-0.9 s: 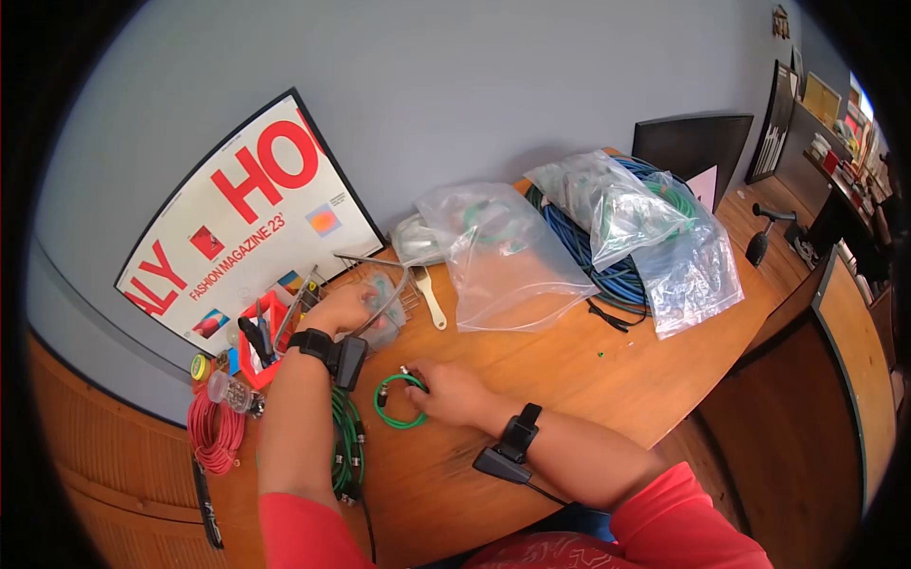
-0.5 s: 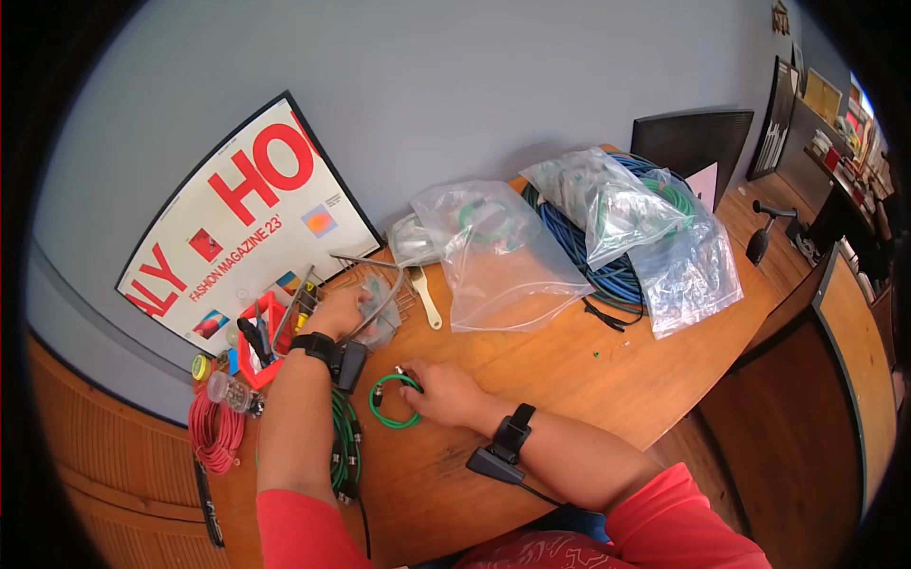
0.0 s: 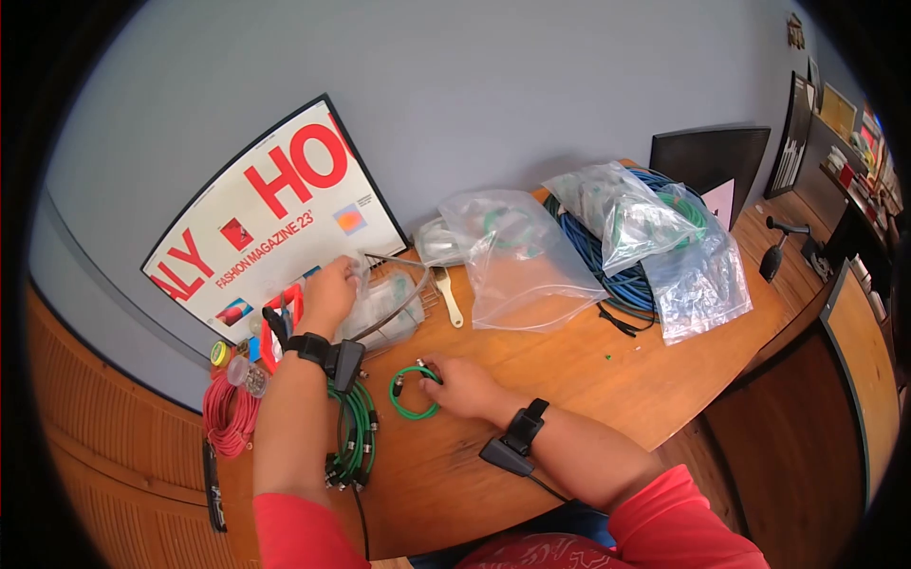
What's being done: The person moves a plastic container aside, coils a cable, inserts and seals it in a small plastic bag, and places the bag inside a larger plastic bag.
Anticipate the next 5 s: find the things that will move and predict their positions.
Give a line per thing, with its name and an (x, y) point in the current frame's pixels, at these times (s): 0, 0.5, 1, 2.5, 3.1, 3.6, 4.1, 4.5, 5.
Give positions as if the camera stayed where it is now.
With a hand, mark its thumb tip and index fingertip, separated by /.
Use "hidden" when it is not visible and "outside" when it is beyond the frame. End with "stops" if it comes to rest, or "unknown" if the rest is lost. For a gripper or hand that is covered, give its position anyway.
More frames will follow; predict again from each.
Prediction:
small coiled green cable: (416, 393) (417, 390) (417, 390) (425, 373) (433, 349) (408, 372) (417, 389) (413, 389) (420, 386)
small clear plastic bag with white label: (357, 294) (368, 412) (361, 403) (396, 410) (392, 418) (437, 452) (413, 446) (418, 444) (420, 444)
left hand: (355, 283)/(354, 270) (353, 416)/(363, 407) (409, 435)/(383, 403) (376, 409)/(366, 394) (370, 409)/(360, 409) (413, 436)/(417, 427) (388, 425)/(389, 415) stops
right hand: (422, 383)/(425, 363) (423, 383)/(425, 367) (423, 383)/(429, 365) (427, 358)/(433, 348) (437, 343)/(443, 333) (419, 365)/(421, 348) (421, 375)/(417, 364) stops

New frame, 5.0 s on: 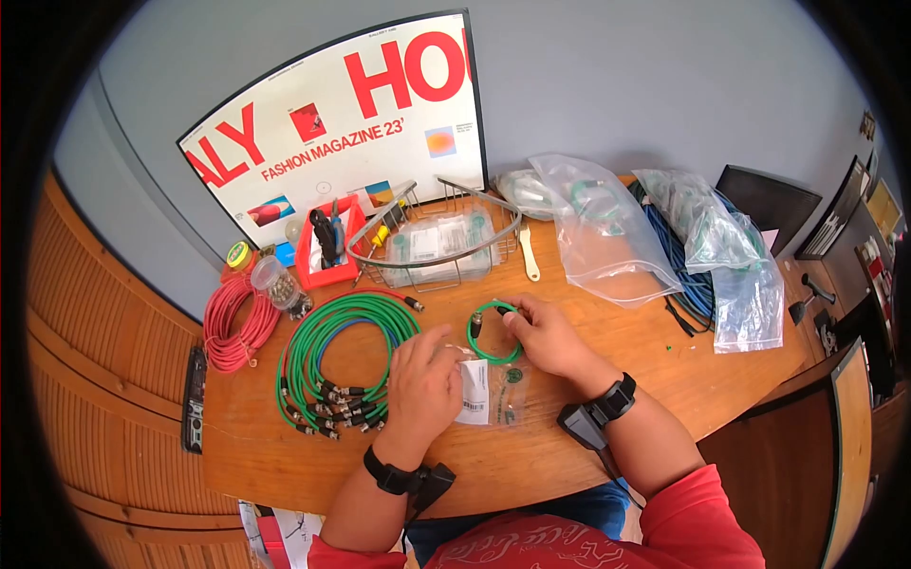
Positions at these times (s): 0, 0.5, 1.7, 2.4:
small coiled green cable: (494, 331) (492, 376) (478, 388) (473, 387)
left hand: (452, 368)/(455, 356) (475, 375)/(477, 364) (448, 354)/(443, 354) (455, 355)/(440, 339)
right hand: (506, 317)/(499, 309) (490, 362)/(478, 356) (500, 359)/(476, 342) (485, 372)/(496, 365)

